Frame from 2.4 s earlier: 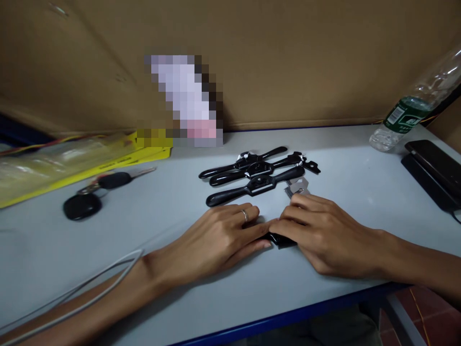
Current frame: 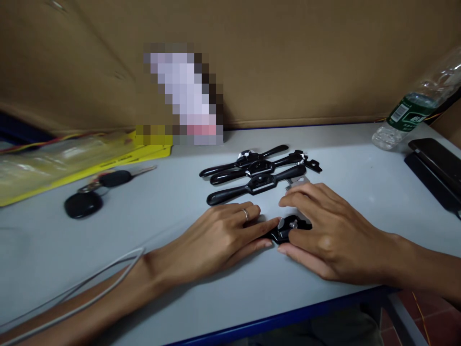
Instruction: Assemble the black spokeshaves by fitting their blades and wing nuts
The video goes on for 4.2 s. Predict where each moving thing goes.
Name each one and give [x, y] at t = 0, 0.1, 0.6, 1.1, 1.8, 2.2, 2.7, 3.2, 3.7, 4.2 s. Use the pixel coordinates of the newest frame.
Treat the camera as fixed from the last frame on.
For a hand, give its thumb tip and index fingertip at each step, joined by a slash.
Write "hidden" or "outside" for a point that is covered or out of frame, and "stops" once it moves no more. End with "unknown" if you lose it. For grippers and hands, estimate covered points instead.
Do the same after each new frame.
black spokeshave body: [290, 233] [287, 233] [287, 236] [289, 236] [275, 198] [275, 184] stops
black spokeshave body: [247, 160] [247, 160] [247, 160] [247, 160] [247, 160] [247, 162] [239, 163] [234, 152] [284, 225] [280, 231]
grey slotted blade: [281, 224] [281, 224] [280, 224] [282, 223] [306, 178] [309, 175] hidden hidden hidden [319, 171]
black cap plate: [291, 228] [288, 228] [287, 233] [289, 231] [312, 175] hidden hidden hidden hidden [329, 167]
black cap plate: [248, 158] [248, 158] [248, 158] [248, 158] [248, 158] [248, 160] [238, 161] [232, 149] [283, 223] [278, 227]
silver wing nut: [293, 225] [292, 224] [287, 220] [288, 222] [314, 164] hidden hidden hidden hidden hidden
silver wing nut: [246, 153] [246, 153] [246, 153] [246, 153] [246, 153] [246, 154] [237, 151] [225, 147] [277, 220] [267, 221]
left hand: [269, 240]/[276, 225] [270, 239]/[277, 224] [271, 240]/[277, 224] [270, 240]/[278, 223] [255, 204]/[258, 189] [227, 168]/[230, 165] [223, 168]/[225, 170] [222, 161]/[212, 179] [268, 225]/[256, 233] [277, 244]/[272, 223]
right hand: [280, 244]/[296, 242] [282, 238]/[297, 235] [285, 222]/[290, 220] [287, 226]/[289, 224] [312, 167]/[317, 175] [318, 167]/[313, 166] [297, 198]/[296, 191] [295, 189]/[297, 187] [304, 174]/[309, 184] [293, 218]/[280, 228]

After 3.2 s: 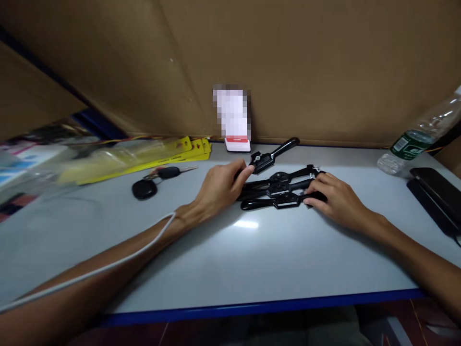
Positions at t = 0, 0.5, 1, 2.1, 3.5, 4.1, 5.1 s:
black spokeshave body: [262, 162] [296, 226] [292, 230] stops
black cap plate: [261, 161] [295, 224] [292, 228] [293, 230] [286, 231] [286, 230] [289, 232]
silver wing nut: [257, 159] [291, 221] [286, 220] [294, 225] hidden hidden [293, 227]
left hand: [252, 169]/[241, 182] [282, 225]/[270, 232] [288, 242]/[284, 226] [288, 241]/[284, 227] [287, 240]/[281, 230] stops
right hand: [306, 198]/[308, 198] [316, 185]/[319, 194] [304, 220]/[292, 228] [304, 218]/[301, 227] [286, 232]/[291, 232] [287, 229]/[293, 237] [292, 226]/[288, 230]

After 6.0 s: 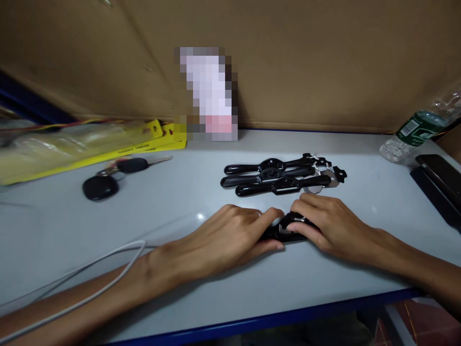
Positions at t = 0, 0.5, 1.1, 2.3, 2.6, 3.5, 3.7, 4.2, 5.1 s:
black spokeshave body: [290, 232] [292, 228] [283, 211] [291, 230] [291, 230] [297, 233] stops
grey slotted blade: [331, 177] [331, 177] [331, 177] [330, 179] [331, 178] [306, 218] [313, 206] [310, 212] [309, 211]
grey slotted blade: [283, 220] [290, 222] [277, 198] [277, 205] stops
black cap plate: [293, 222] [311, 189] stops
left hand: [283, 242]/[277, 222] [280, 237]/[269, 226] [266, 216]/[260, 223] [280, 239]/[285, 214] [278, 239]/[286, 215] [273, 233]/[270, 236] [274, 233]/[274, 234] stops
right hand: [288, 224]/[295, 225] [312, 179]/[314, 183] [343, 156]/[343, 165] [328, 186]/[329, 176] [326, 187]/[324, 176] [301, 211]/[303, 217] [309, 199]/[311, 207] [303, 205]/[306, 212] [304, 200]/[308, 209]

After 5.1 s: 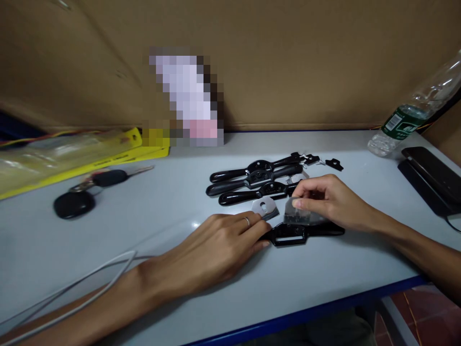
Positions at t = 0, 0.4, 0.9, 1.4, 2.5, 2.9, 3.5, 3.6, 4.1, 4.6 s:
grey slotted blade: [296, 212] [295, 207] [288, 220] [288, 230] [288, 231] [288, 232] [288, 231] [289, 232] [281, 228] [286, 227]
black cap plate: [334, 164] [334, 164] [334, 164] [334, 164] [334, 164] [334, 164] [323, 165] [304, 188] [290, 235] [290, 235]
right hand: [292, 201]/[297, 209] [292, 202]/[296, 210] [285, 212]/[289, 219] [288, 221]/[288, 231] [322, 157]/[321, 170] [340, 155]/[334, 156] [324, 162]/[329, 165] [310, 183]/[316, 187] [290, 220]/[290, 224] [329, 189]/[334, 186]

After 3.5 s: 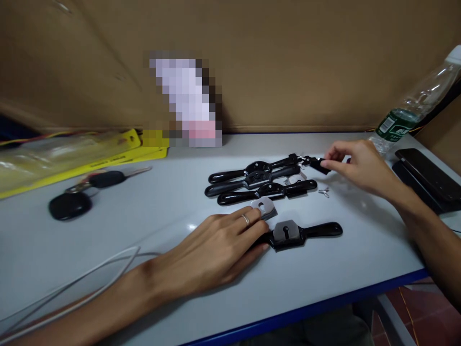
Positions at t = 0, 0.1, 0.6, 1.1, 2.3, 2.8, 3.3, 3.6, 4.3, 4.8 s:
black cap plate: [320, 166] [302, 188] [288, 234] stops
silver wing nut: [324, 191] [324, 191] [324, 192] [324, 193] [298, 209] [284, 224] stops
right hand: [321, 163]/[326, 166] [307, 183]/[313, 188] [288, 219]/[288, 224] [326, 190]/[331, 186] [296, 213]/[303, 217] [285, 219]/[294, 231] [280, 225]/[289, 236] [281, 225]/[283, 230] [290, 215]/[292, 226] [284, 216]/[286, 229]

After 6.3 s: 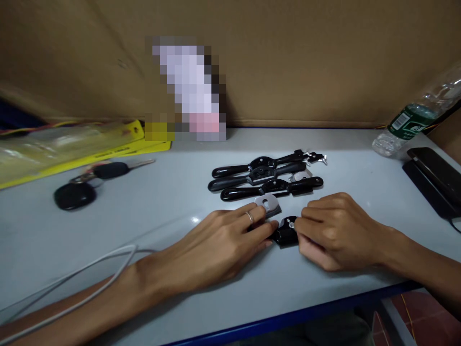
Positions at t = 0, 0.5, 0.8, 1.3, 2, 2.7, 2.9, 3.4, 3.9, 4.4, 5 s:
right hand: [300, 226]/[307, 238] [297, 224]/[301, 235] [308, 214]/[311, 224] [314, 221]/[312, 227] [315, 228]/[318, 236] [313, 216]/[303, 217] [311, 223]/[309, 230] [313, 223]/[307, 229] [303, 223]/[307, 231] [293, 221]/[300, 229] [319, 227]/[304, 223]

